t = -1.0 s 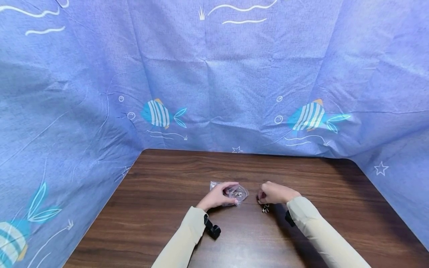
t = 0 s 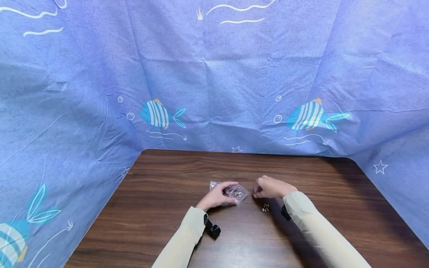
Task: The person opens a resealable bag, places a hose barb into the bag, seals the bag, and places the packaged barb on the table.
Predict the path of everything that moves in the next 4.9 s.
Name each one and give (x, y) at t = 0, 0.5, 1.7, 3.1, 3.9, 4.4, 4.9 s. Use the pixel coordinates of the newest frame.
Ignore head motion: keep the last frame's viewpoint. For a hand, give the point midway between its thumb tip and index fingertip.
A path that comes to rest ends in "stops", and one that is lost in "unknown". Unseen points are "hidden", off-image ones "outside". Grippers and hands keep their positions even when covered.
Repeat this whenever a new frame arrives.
small metal hose barb: (253, 196) (248, 193) (243, 191) hidden hidden hidden hidden
right hand: (257, 198) (251, 196) (246, 195) (262, 203) (269, 210) stops

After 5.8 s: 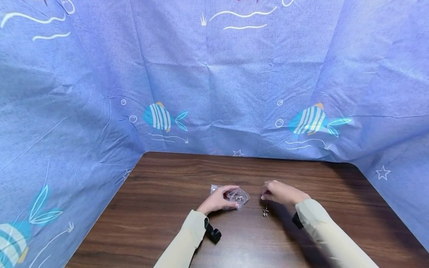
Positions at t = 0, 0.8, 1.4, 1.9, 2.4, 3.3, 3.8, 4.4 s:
small metal hose barb: (261, 199) (248, 193) (242, 192) hidden hidden hidden hidden hidden
right hand: (264, 200) (250, 194) (244, 194) (246, 198) (250, 199) (270, 205) (270, 212) (269, 213)

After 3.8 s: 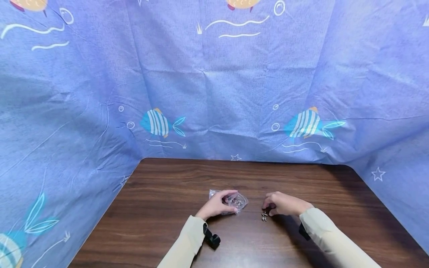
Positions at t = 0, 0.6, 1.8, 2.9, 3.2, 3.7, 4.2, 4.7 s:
small metal hose barb: hidden (264, 213) (261, 205) (246, 198) (243, 198) hidden hidden hidden
right hand: (268, 215) (267, 216) (264, 206) (248, 200) (245, 201) (245, 200) (258, 207) (265, 216)

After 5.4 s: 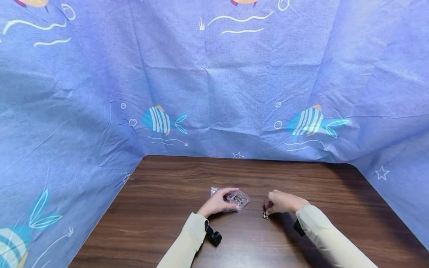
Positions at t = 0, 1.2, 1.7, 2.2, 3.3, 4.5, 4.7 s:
small metal hose barb: hidden (266, 212) (266, 212) (265, 206) (256, 200) (250, 197) (249, 197)
right hand: (268, 216) (270, 215) (270, 214) (268, 209) (258, 202) (252, 199) (251, 200)

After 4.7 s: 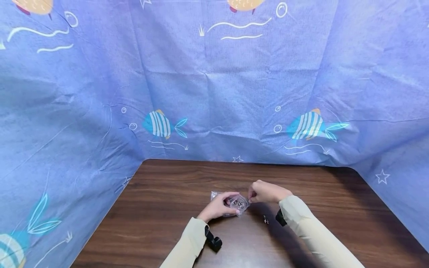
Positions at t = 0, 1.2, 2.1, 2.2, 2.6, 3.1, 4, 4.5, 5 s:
right hand: (251, 203) (245, 201) (260, 211) (262, 213) (264, 217) (265, 219) (266, 217) (265, 215) (262, 210)

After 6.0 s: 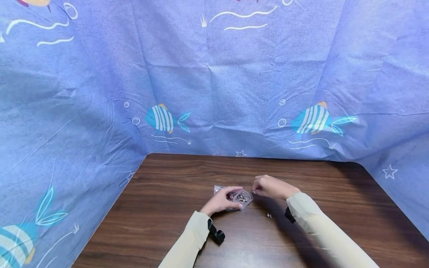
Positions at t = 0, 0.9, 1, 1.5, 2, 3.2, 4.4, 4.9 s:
small metal hose barb: hidden hidden hidden hidden (269, 215) (267, 214) (261, 208) (257, 202)
right hand: (255, 194) (249, 194) (249, 195) (254, 198) (263, 208) (268, 215) (265, 209) (260, 203)

